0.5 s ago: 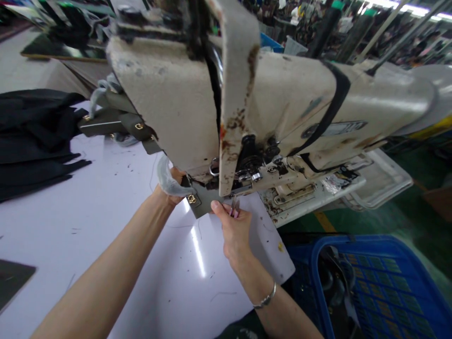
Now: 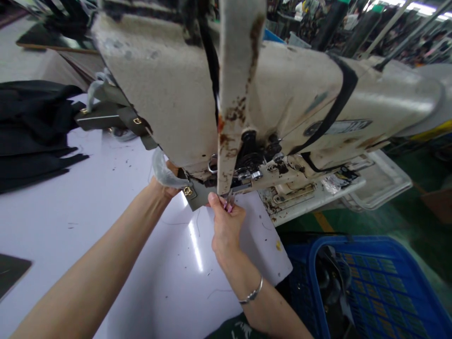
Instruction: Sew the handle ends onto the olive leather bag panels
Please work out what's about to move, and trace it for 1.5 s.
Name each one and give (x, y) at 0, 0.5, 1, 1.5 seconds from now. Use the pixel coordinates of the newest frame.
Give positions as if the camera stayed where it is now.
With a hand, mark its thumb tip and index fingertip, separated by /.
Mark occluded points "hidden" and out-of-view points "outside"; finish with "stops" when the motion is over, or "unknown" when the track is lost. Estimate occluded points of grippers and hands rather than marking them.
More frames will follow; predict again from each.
olive leather panel with wrapped handle: (193, 189) (185, 184) (156, 181) (163, 219)

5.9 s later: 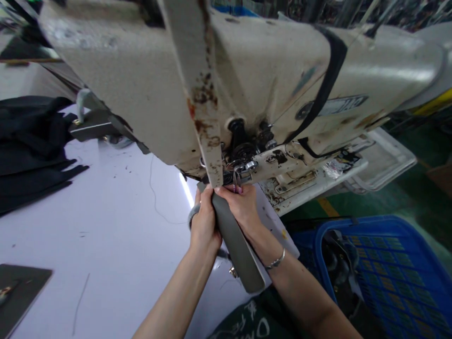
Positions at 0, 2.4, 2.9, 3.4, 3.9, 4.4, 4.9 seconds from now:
olive leather panel with wrapped handle: (232, 234) (173, 185) (173, 185) (173, 185) hidden hidden hidden
olive leather panel with wrapped handle: (17, 294) (17, 294) (7, 309) hidden (138, 265) (150, 204) (153, 177)
pink thread snips: (237, 186) hidden (236, 222) (212, 235) (205, 214) (243, 207) (236, 198)
left hand: (212, 186)/(212, 185) (69, 241)/(52, 232) unknown

